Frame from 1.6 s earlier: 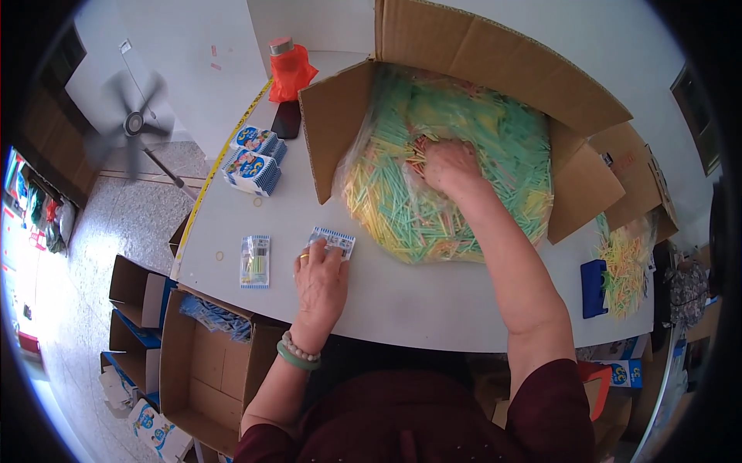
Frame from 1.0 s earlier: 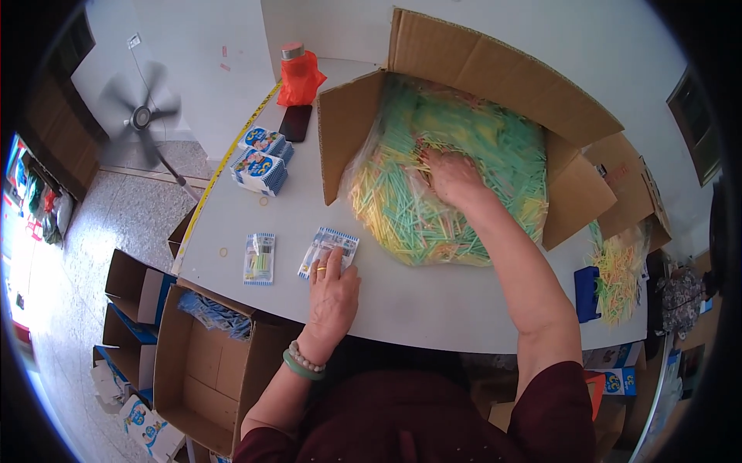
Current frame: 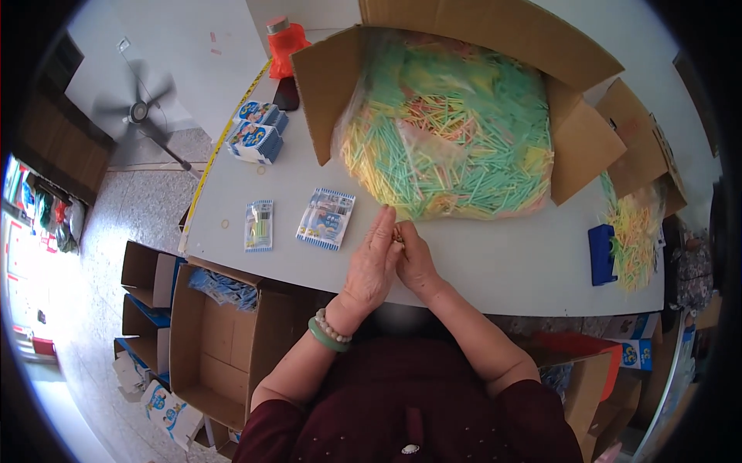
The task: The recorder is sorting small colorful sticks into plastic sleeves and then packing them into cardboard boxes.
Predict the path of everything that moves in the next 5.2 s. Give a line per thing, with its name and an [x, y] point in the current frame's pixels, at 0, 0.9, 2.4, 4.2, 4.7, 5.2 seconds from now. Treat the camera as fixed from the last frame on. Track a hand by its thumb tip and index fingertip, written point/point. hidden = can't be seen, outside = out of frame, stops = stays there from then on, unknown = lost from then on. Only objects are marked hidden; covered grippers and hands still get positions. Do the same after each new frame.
blue-and-white plastic sleeve: [326, 218] [326, 218] [326, 218] [373, 245] [400, 264] [407, 273]
bunch of colorful sticks: [398, 236] hidden [385, 255] hidden [428, 238] [435, 261]
left hand: [401, 247]/[392, 208] [413, 262]/[413, 223] [324, 202]/[298, 198] [374, 253]/[366, 259] [404, 275]/[387, 277] [420, 285]/[409, 282]
right hand: [384, 241]/[393, 233] [381, 259]/[375, 242] [382, 261]/[386, 257] [404, 263]/[405, 260] [436, 210]/[427, 207] [453, 232]/[444, 230]

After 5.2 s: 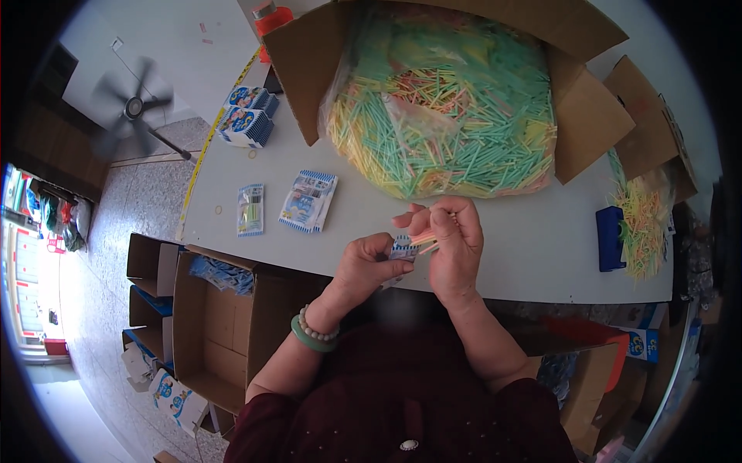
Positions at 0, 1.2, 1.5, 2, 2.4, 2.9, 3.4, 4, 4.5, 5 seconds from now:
blue-and-white plastic sleeve: [400, 253] [402, 262] [403, 265] [398, 255] [392, 241] [361, 244] [243, 199] [244, 224] stops
left hand: [411, 267]/[401, 264] [408, 273]/[391, 270] [411, 270]/[396, 272] [407, 265]/[404, 260] [379, 244]/[394, 243] [352, 241]/[356, 235] [272, 196]/[257, 184] [309, 189]/[295, 185] [304, 196]/[293, 185] [358, 216]/[354, 209]
right hand: [441, 209]/[432, 207] [431, 211]/[425, 210] [443, 224]/[439, 221] [405, 235]/[400, 238] [405, 255]/[403, 236] [371, 257]/[375, 254] [368, 229]/[369, 226] [404, 102]/[416, 98] [437, 103]/[436, 93] [436, 126]/[428, 112]

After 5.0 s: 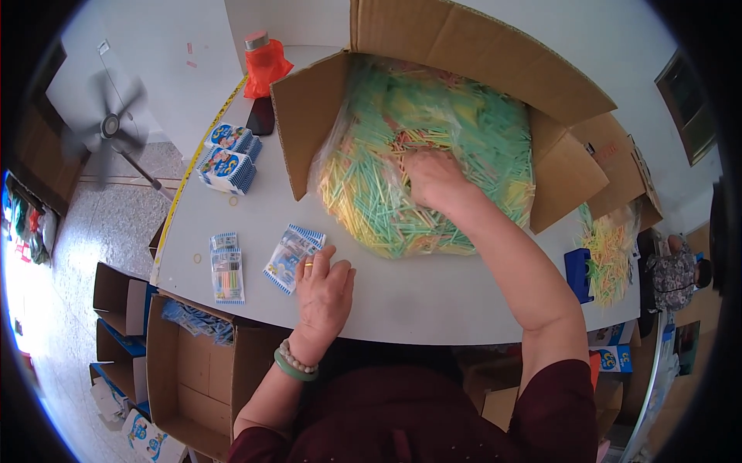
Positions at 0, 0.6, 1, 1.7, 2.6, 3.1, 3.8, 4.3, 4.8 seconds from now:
blue-and-white plastic sleeve: [293, 257] [293, 257] [293, 257] [293, 257] [293, 257] [293, 257] [293, 257] [277, 246] [361, 294]
bunch of colorful sticks: hidden hidden hidden [421, 135] [447, 95] [423, 174] [389, 273] [372, 283] hidden
left hand: [347, 274]/[344, 268] [339, 279]/[337, 274] [344, 281]/[338, 279] [344, 286]/[339, 286] [355, 284]/[352, 277] [394, 289]/[389, 259] [294, 245]/[266, 223] [280, 237]/[262, 237] [351, 279]/[360, 277]
right hand: [424, 185]/[416, 169] [404, 163]/[416, 157] [400, 156]/[412, 134] [428, 138]/[435, 134] [452, 117]/[456, 117] [362, 290]/[366, 283] [376, 276]/[376, 272] [369, 286]/[368, 282] [384, 279]/[379, 278]

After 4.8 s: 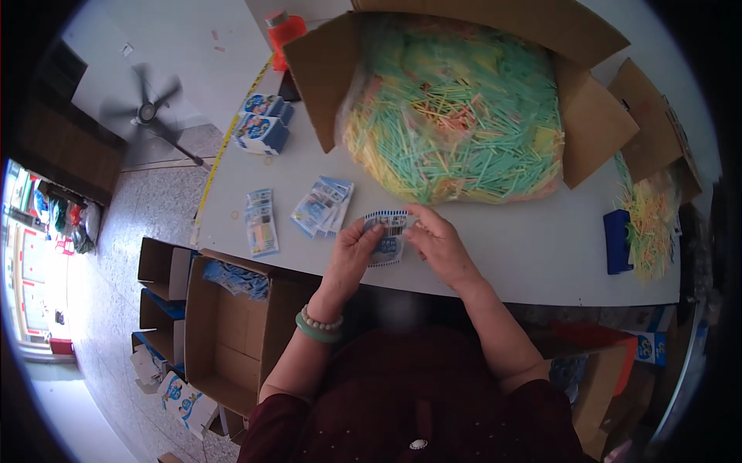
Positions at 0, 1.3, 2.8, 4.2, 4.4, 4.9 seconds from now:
blue-and-white plastic sleeve: [386, 237] [417, 276] [416, 256] [366, 240] [363, 243] [380, 250]
left hand: [379, 226]/[389, 225] [422, 273]/[416, 274] [416, 250]/[417, 248] [361, 246]/[357, 241] [364, 254]/[354, 253] [374, 259]/[373, 254]
right hand: [411, 226]/[407, 225] [449, 213]/[440, 221] [426, 227]/[424, 234] [415, 245]/[412, 239] [422, 243]/[421, 239] [411, 253]/[408, 252]

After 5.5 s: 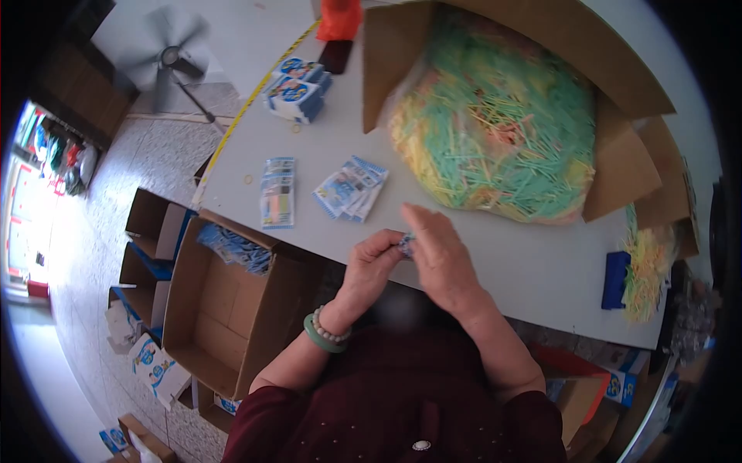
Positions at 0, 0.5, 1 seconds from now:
blue-and-white plastic sleeve: [407, 245] [382, 247] [292, 196]
left hand: [404, 248]/[411, 243] [369, 241]/[374, 237] [285, 196]/[282, 193]
right hand: [416, 245]/[406, 215] [396, 256]/[394, 227] [400, 261]/[397, 245]

